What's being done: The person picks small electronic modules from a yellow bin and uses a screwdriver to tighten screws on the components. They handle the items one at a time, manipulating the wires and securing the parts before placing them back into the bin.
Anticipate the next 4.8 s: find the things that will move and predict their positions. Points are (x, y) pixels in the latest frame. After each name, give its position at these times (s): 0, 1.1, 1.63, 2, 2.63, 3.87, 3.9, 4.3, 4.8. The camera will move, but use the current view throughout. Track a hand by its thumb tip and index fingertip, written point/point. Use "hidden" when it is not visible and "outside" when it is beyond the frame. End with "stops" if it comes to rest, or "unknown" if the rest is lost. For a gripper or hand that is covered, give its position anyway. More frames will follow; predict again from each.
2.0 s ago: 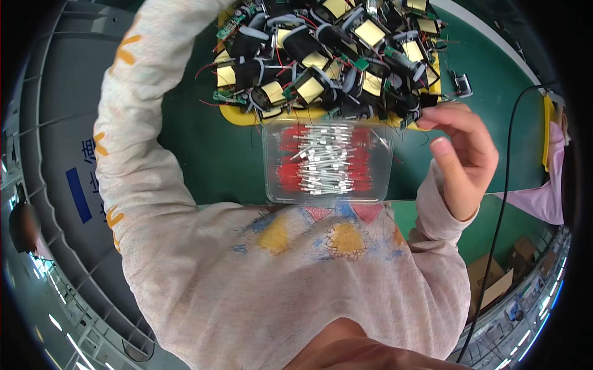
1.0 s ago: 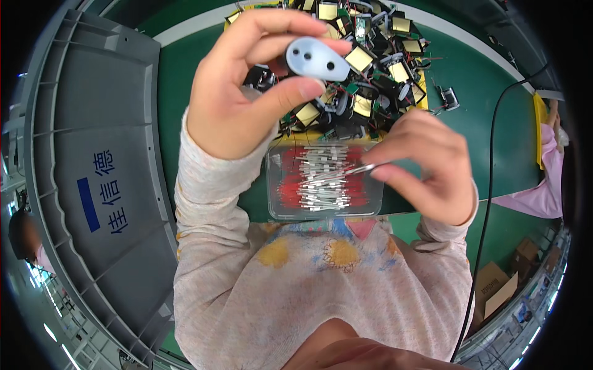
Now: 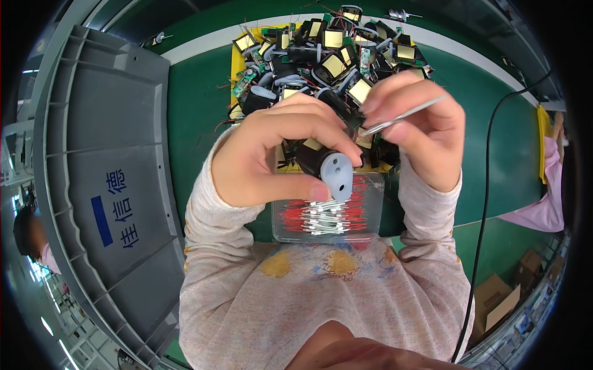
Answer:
black module with gray oval cap: (326, 168) (336, 151) (335, 151) (331, 147) (329, 150) (329, 154) (326, 154) (323, 150) (331, 171)
metal probe with red wires: (395, 120) (427, 147) (419, 189) (402, 203) (396, 197) (374, 173) (375, 169) (350, 155) (351, 172)
left hand: (325, 208)/(345, 158) (343, 170)/(332, 123) (340, 166)/(330, 126) (336, 161)/(324, 126) (337, 164)/(321, 126) (339, 178)/(329, 127) (341, 179)/(328, 127) (338, 173)/(319, 131) (338, 194)/(330, 152)
right hand: (383, 135)/(382, 113) (418, 156)/(439, 130) (386, 187)/(424, 171) (372, 192)/(418, 188) (370, 193)/(419, 185) (365, 173)/(379, 157) (364, 171)/(379, 153) (365, 162)/(371, 148) (370, 183)/(364, 170)

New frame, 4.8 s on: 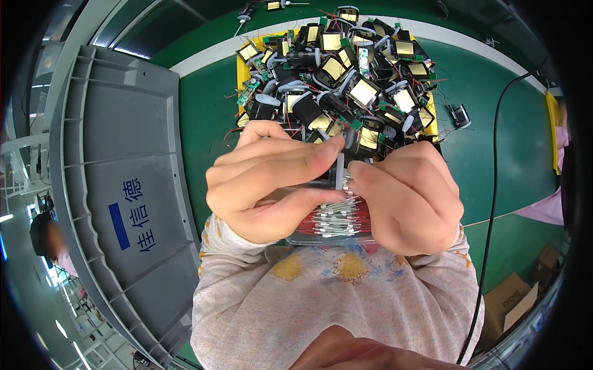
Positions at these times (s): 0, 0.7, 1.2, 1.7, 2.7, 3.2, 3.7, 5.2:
black module with gray oval cap: (330, 172) (293, 100) (287, 103) (230, 25) hidden hidden hidden hidden
metal probe with red wires: (349, 173) (317, 64) (314, 56) outside hidden hidden hidden hidden
black module with gray oval cap: hidden hidden hidden hidden hidden hidden (315, 124) (326, 148)
metal probe with red wires: hidden hidden hidden hidden hidden hidden (408, 193) (415, 175)
left hand: (339, 195)/(326, 154) (299, 113)/(269, 74) (301, 118)/(265, 84) (226, 28)/(205, 11) (278, 62)/(289, 40) (306, 101)/(306, 54) (313, 140)/(309, 100) (334, 164)/(317, 121)
right hand: (371, 183)/(360, 170) (316, 89)/(314, 73) (300, 81)/(309, 71) (459, 87)/(450, 55) (358, 210)/(349, 190) (338, 210)/(333, 204) (392, 206)/(399, 173) (379, 200)/(421, 154)

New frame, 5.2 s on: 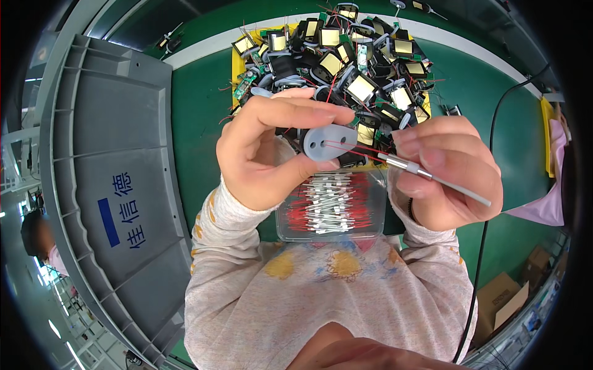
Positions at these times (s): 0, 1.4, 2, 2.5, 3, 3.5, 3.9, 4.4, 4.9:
black module with gray oval cap: (327, 142) (322, 137) (325, 148) (318, 145) (326, 164) (309, 100) (308, 109) (212, 11) hidden
metal probe with red wires: (422, 172) (388, 192) (366, 178) (346, 149) (349, 166) (343, 64) (340, 68) outside hidden
left hand: (334, 159)/(319, 114) (329, 145)/(316, 113) (332, 155)/(324, 121) (338, 172)/(312, 123) (340, 195)/(327, 141) (316, 118)/(299, 74) (323, 131)/(294, 88) (210, 14)/(211, 6) (240, 5)/(238, 4)
right hand: (385, 197)/(427, 152) (358, 193)/(410, 177) (359, 177)/(383, 163) (359, 163)/(367, 147) (352, 173)/(363, 164) (400, 60)/(367, 52) (328, 96)/(332, 84) (447, 128)/(457, 93) (428, 145)/(433, 123)

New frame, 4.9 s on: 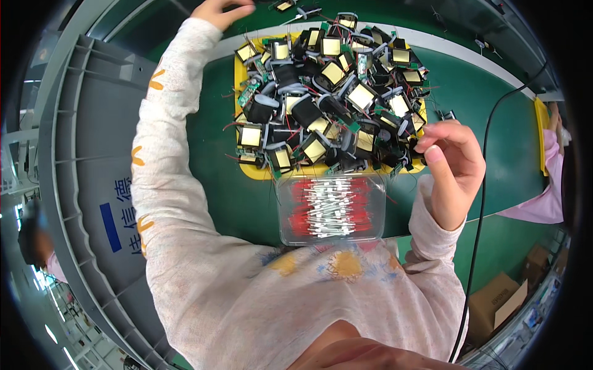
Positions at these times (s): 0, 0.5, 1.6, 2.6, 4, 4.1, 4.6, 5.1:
black module with gray oval cap: hidden hidden (319, 123) (332, 167) (336, 173) (334, 156) (327, 155) (324, 155)
metal probe with red wires: hidden hidden (387, 205) (387, 129) (451, 130) (473, 140) (406, 208) (400, 203)
left hand: (248, 12)/(247, 11) (309, 48)/(314, 25) (311, 141)/(308, 114) (338, 202)/(354, 159) (345, 208)/(357, 159) (346, 189)/(350, 140) (342, 173)/(318, 131) (339, 167)/(313, 134)
right hand: (425, 150)/(430, 129) (367, 196)/(362, 182) (377, 219)/(377, 206) (374, 142)/(376, 121) (451, 134)/(456, 118) (468, 145)/(475, 126) (379, 219)/(417, 204) (375, 214)/(409, 195)

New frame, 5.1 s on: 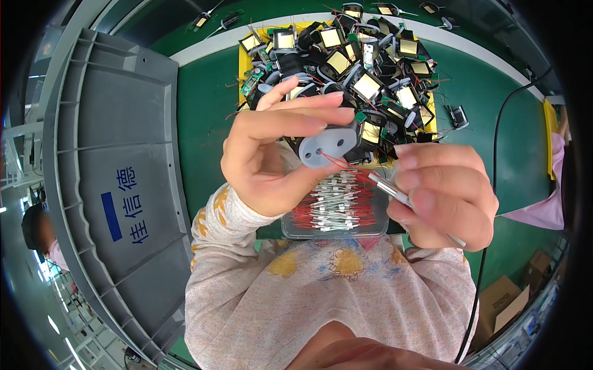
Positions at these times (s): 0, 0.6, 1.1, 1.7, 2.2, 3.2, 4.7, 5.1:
black module with gray oval cap: (324, 147) (322, 139) (320, 139) (331, 147) (328, 153) (323, 124) (279, 37) hidden
metal probe with red wires: (406, 200) (400, 186) (385, 187) (370, 169) (353, 158) (372, 118) hidden hidden
left hand: (341, 159)/(311, 124) (338, 148)/(306, 118) (336, 148)/(301, 116) (339, 154)/(333, 121) (343, 180)/(323, 132) (341, 147)/(325, 105) (269, 45)/(274, 35) (275, 48)/(288, 33)
right hand: (379, 211)/(416, 192) (372, 191)/(411, 173) (360, 190)/(408, 180) (362, 169)/(373, 152) (372, 167)/(370, 148) (367, 131)/(366, 105) (426, 134)/(424, 120) (353, 198)/(349, 192)

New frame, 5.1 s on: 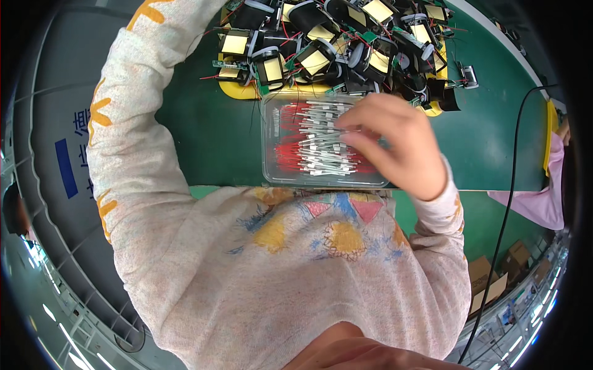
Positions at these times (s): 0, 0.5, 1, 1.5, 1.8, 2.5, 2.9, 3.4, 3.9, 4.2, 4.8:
black module with gray oval cap: hidden hidden hidden outside (273, 10) (309, 43) (337, 24) (332, 24) (330, 20) (330, 23) (334, 35)
metal probe with red wires: hidden hidden hidden (365, 149) (416, 29) (474, 12) (476, 78) (441, 91) (431, 73) (432, 71) (398, 42)
left hand: outside outside outside (300, 31)/outside (288, 54)/outside (327, 90)/(340, 33) (344, 49)/outside (329, 42)/outside (339, 38)/outside (339, 48)/outside (348, 78)/outside
right hand: (355, 136)/(352, 127) (330, 139)/(321, 132) (325, 144)/(318, 135) (366, 153)/(364, 137) (417, 45)/(422, 21) (470, 16)/outside (426, 81)/(483, 53) (399, 98)/(464, 65) (393, 82)/(463, 52) (392, 76)/(464, 50) (392, 58)/(410, 26)

